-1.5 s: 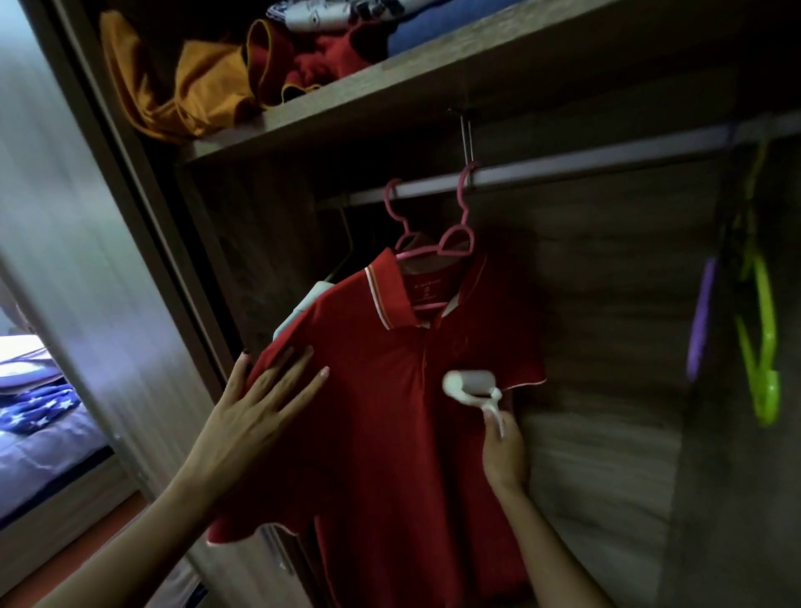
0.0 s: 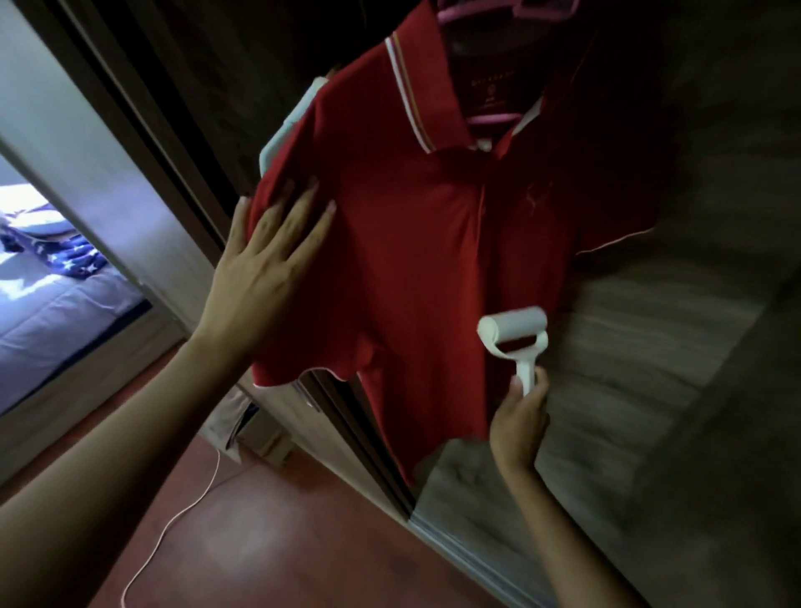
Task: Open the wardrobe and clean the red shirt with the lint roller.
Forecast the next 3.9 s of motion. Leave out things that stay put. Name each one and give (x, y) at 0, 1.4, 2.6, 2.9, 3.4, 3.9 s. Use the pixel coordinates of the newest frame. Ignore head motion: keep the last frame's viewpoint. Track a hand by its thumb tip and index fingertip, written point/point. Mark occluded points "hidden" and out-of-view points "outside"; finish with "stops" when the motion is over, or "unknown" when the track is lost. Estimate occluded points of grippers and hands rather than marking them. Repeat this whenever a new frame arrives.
white lint roller: (516, 338) (513, 295) (542, 392) (553, 355) (637, 485) hidden
red polo shirt with white trim: (438, 238) (469, 253) (485, 266) (465, 294) (417, 322) (446, 68)
left hand: (302, 255)/(326, 198) (339, 307)/(367, 243) (362, 320)/(388, 261) (372, 331)/(404, 278) (453, 443)/(489, 377) unknown
right hand: (519, 381)/(534, 371) (519, 346)/(534, 332) (557, 429)/(564, 417) (567, 406)/(582, 388) (614, 578)/(642, 568) unknown

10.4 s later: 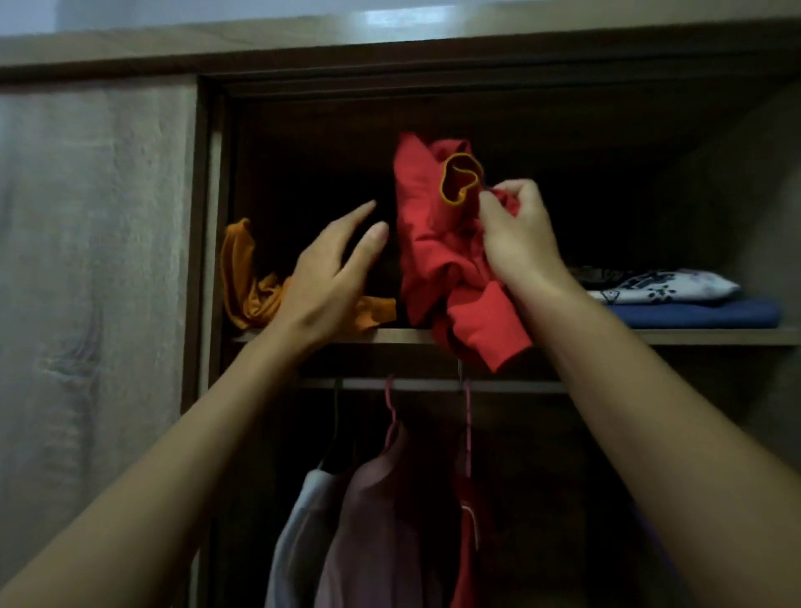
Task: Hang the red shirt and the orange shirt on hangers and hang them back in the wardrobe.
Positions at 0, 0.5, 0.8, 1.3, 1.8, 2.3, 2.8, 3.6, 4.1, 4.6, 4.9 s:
red polo shirt with yellow trim: (451, 251) (526, 392) (652, 578) outside outside outside outside outside outside outside outside
purple hanger: hidden hidden hidden (664, 506) (664, 506) (664, 506) (664, 506) (664, 506) (626, 486) (593, 468) (616, 496)
left hand: (384, 229)/(373, 195) (509, 249)/(507, 225) (579, 333)/(607, 309) (551, 526)/(597, 505) (486, 530)/(435, 434) outside/(451, 543) (411, 556)/(407, 543) (504, 535)/(480, 534) (487, 440)/(466, 439) (446, 462)/(445, 461) (440, 472)/(445, 480)
right hand: (477, 192)/(484, 189) (536, 276)/(541, 275) (680, 519)/(667, 367) outside (565, 587)/(558, 604) (486, 515)/(477, 528) (471, 597)/(452, 576) (590, 568)/(579, 557) (631, 479)/(625, 459) (593, 420)/(581, 427) (570, 420)/(585, 435)

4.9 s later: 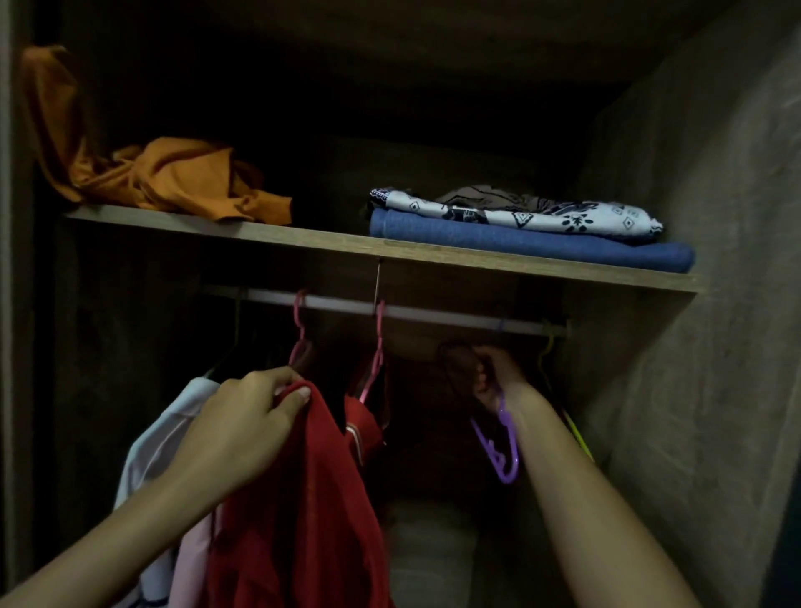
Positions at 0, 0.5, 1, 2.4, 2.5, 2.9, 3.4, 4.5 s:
red polo shirt with yellow trim: (300, 520) outside outside outside outside outside outside outside
purple hanger: (498, 426) (480, 483) (429, 426) outside outside (409, 599) (373, 575) (469, 440)
left hand: (306, 385)/(311, 394) (295, 392)/(299, 401) (259, 416)/(262, 428) outside/(286, 590) outside/(292, 593) (345, 587)/(346, 568) (288, 587)/(304, 533) (370, 526)/(414, 495)
right hand: (478, 353)/(483, 367) (444, 374)/(432, 394) (463, 372)/(466, 422) (426, 579)/(435, 592) (436, 576)/(443, 589) (412, 542)/(417, 561) outside/(432, 597) (413, 466)/(400, 482)

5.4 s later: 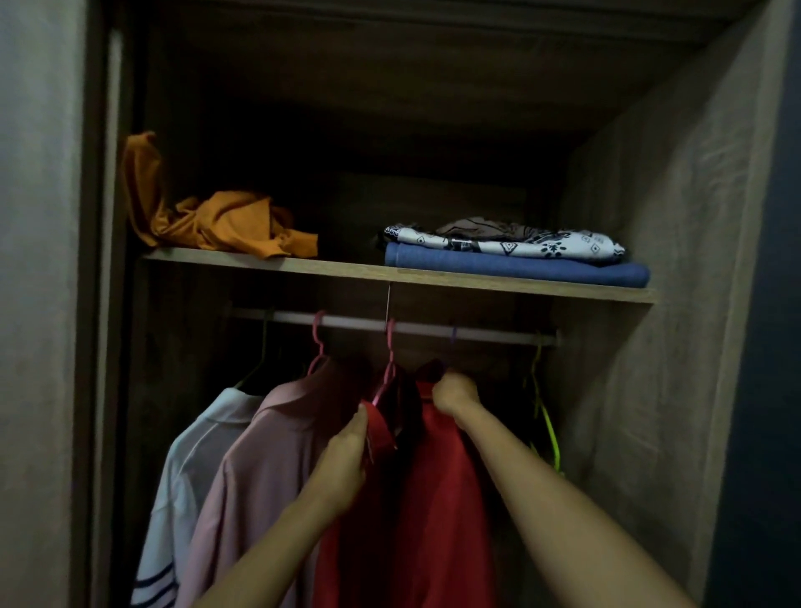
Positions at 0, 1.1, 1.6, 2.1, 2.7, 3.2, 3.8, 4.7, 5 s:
red polo shirt with yellow trim: (441, 514) outside stops
orange shirt: (219, 223) (246, 221) (246, 217) (235, 424) (319, 542) (344, 525) outside outside outside
purple hanger: (452, 357) hidden hidden (454, 341) stops
left hand: (354, 455)/(359, 396) (260, 232)/(218, 204) (232, 189)/(222, 224) (225, 328)/(252, 328) (251, 407)/(274, 415) (189, 392)/(217, 398) (295, 395)/(330, 391) outside/(386, 518) (314, 584)/(325, 585)
right hand: (444, 384)/(443, 385) (276, 246)/(283, 210) (269, 247)/(264, 244) (272, 399)/(293, 334) (384, 475)/(362, 466) (460, 446)/(438, 434) (318, 515)/(299, 479) (361, 421)/(344, 424) (356, 413)/(340, 422)

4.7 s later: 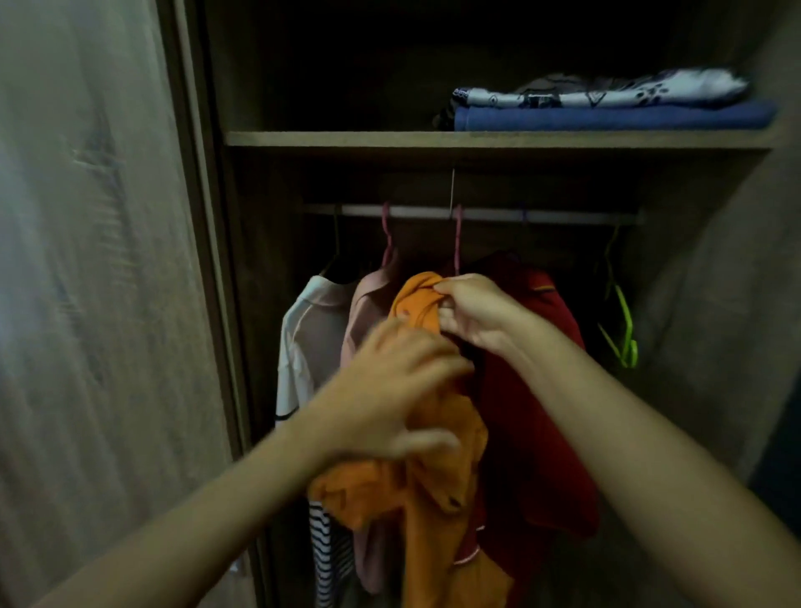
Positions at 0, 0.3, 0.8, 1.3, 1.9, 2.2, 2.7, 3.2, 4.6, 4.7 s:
orange shirt: (419, 464) (397, 459) (369, 431) (398, 444) (416, 432) (419, 391) (419, 397) (418, 408) (373, 479) (370, 481)
lime green hanger: (622, 326) (622, 326) (622, 326) (622, 326) (622, 326) (622, 326) (617, 322) (582, 288) (484, 370) (480, 379)
left hand: (455, 438)/(466, 359) (404, 414)/(413, 415) (373, 286)/(377, 289) (366, 403)/(367, 395) (404, 246)/(402, 274) (470, 248)/(463, 272) (455, 305)/(455, 316) (455, 295)/(450, 309) (411, 324)/(415, 320) (405, 323)/(408, 317)
right hand: (436, 291)/(421, 291) (432, 281)/(418, 288) (406, 339)/(399, 360) (455, 293)/(444, 282) (579, 264)/(585, 286) (544, 315)/(552, 308) (597, 275)/(608, 275) (569, 241)/(563, 242) (531, 293)/(515, 290) (520, 298)/(501, 303)

